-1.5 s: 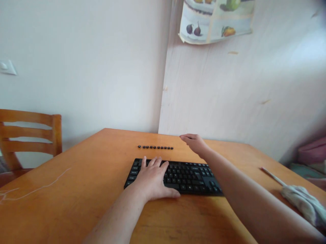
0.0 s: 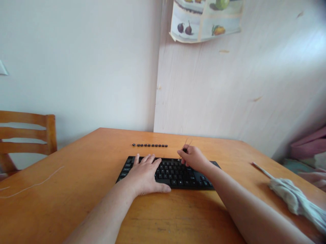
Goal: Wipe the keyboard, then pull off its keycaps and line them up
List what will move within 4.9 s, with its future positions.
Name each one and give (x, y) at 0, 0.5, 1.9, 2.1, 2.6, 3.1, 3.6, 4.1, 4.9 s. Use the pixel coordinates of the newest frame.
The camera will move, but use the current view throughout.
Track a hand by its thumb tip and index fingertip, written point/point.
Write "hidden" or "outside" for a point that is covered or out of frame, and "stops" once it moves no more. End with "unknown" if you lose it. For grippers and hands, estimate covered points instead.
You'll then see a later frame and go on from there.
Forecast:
wire keycap puller with black handle: (185, 150) (183, 152) (186, 152) (188, 151) (183, 153) (183, 152) (188, 149) (181, 149) (178, 154)
black keycap: hidden hidden (179, 161) (179, 161) (179, 161) (179, 161) (179, 159) (168, 160) (161, 156)
right hand: (179, 153)/(182, 156) (178, 154)/(181, 159) (182, 154)/(183, 159) (183, 153)/(184, 159) (179, 155)/(181, 159) (181, 156)/(181, 155) (182, 152)/(184, 151) (173, 150)/(176, 151) (169, 152)/(166, 150)

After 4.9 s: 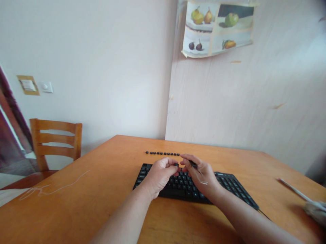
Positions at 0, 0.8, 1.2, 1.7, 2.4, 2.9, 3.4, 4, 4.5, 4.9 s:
wire keycap puller with black handle: (193, 164) (197, 155) (192, 153) (188, 152) (187, 151) (209, 143) (210, 154) (205, 160) (201, 162) (199, 162)
black keycap: (176, 165) (186, 153) (186, 154) (182, 154) stops
left hand: (179, 168)/(180, 165) (167, 162)/(167, 159) (167, 169)/(167, 166) (167, 171)/(167, 170) (168, 172)/(168, 172) (170, 172)/(168, 172) stops
right hand: (184, 162)/(180, 158) (189, 156)/(188, 156) (188, 156)/(187, 157) (185, 157)/(184, 156) (184, 155)/(184, 154) (200, 143)/(200, 145) (202, 153)/(205, 160) (198, 160)/(202, 166) (196, 163)/(199, 167) (195, 164)/(198, 168)

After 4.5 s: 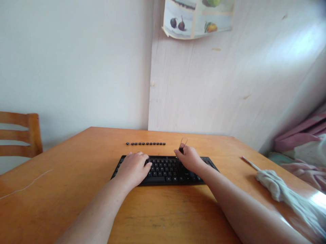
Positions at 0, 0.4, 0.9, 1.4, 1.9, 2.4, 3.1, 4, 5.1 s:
wire keycap puller with black handle: (181, 150) (179, 150) (186, 148) (188, 144) (176, 151) (171, 156) (181, 141) (173, 141) (182, 136)
black keycap: hidden hidden (179, 159) (175, 152) (163, 157) (159, 156) (170, 140) (170, 144) (167, 144)
left hand: (151, 163)/(149, 163) (151, 162)/(149, 163) (151, 163)/(149, 164) (154, 161)/(153, 160) (164, 158)/(163, 156) (161, 157)/(158, 150) (149, 149)/(151, 150) (141, 147)/(142, 146) (145, 149)/(146, 150)
right hand: (176, 151)/(180, 154) (176, 152)/(178, 155) (181, 150)/(183, 155) (180, 143)/(182, 150) (166, 149)/(170, 156) (163, 157)/(161, 154) (173, 142)/(172, 143) (170, 145)/(170, 145) (175, 137)/(174, 138)

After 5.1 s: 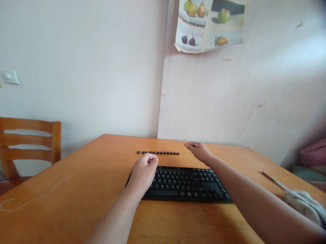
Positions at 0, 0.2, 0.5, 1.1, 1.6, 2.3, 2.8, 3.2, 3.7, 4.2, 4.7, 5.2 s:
wire keycap puller with black handle: (194, 146) (201, 146) (203, 156) (200, 158) (198, 159) (199, 160) (201, 159) (203, 158) (201, 156) (192, 163) (192, 164) (188, 172)
black keycap: hidden hidden hidden hidden hidden hidden (195, 171) (195, 170) (187, 163) (178, 169) (176, 170) (175, 169)
left hand: (158, 159)/(158, 160) (160, 161)/(161, 163) (163, 164)/(163, 167) (164, 166)/(164, 170) (165, 168)/(165, 172) (168, 174)/(166, 171) (169, 176)/(165, 173) (169, 178)/(165, 172) (171, 171)/(171, 165) (180, 171)/(179, 170) (175, 173)/(175, 171) (175, 171)/(174, 168)
right hand: (186, 146)/(185, 147) (195, 148)/(191, 149) (195, 157)/(197, 160) (194, 160)/(197, 165) (193, 162)/(196, 167) (195, 162)/(198, 168) (197, 161)/(199, 168) (198, 159)/(200, 165) (192, 154)/(193, 161) (182, 162)/(184, 168) (183, 165)/(179, 159) (179, 174)/(176, 171)

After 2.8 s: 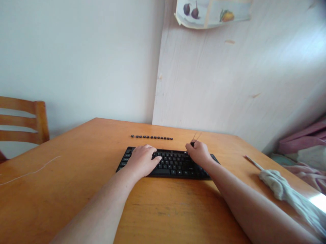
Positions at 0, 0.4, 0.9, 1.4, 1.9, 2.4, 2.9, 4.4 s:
wire keycap puller with black handle: (192, 144) (194, 142) (192, 139) (184, 144) (183, 146) (179, 153) (187, 142) (180, 138)
black keycap: (186, 154) (186, 153) (178, 145) (170, 150) (167, 151) (167, 151) (175, 140) (174, 140)
left hand: (161, 158)/(157, 155) (161, 159)/(157, 154) (164, 152)/(163, 148) (172, 152)/(171, 152) (167, 154)/(167, 152) (166, 152)/(166, 150) (164, 153)/(163, 156) (170, 169)/(166, 169)
right hand: (188, 145)/(190, 151) (190, 143)/(191, 149) (184, 137)/(185, 144) (174, 143)/(176, 150) (175, 146)/(172, 142) (170, 155)/(168, 152) (179, 143)/(177, 143) (177, 141)/(176, 141)

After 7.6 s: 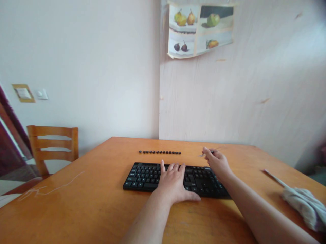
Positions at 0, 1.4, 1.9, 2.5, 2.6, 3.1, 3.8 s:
wire keycap puller with black handle: (212, 152) (201, 159) (199, 159) (200, 159) (202, 159) (203, 159) (203, 157)
black keycap: hidden hidden hidden hidden hidden (194, 168) (191, 162)
left hand: (202, 201)/(186, 165) (203, 196)/(187, 171) (202, 196)/(187, 172) (201, 194)/(187, 170) (201, 195)/(187, 170) (201, 197)/(186, 170) (192, 173)/(186, 162)
right hand: (205, 149)/(204, 154) (194, 159)/(198, 163) (193, 160)/(198, 163) (194, 160)/(198, 165) (195, 160)/(198, 165) (197, 159)/(199, 165) (195, 155)/(198, 160)

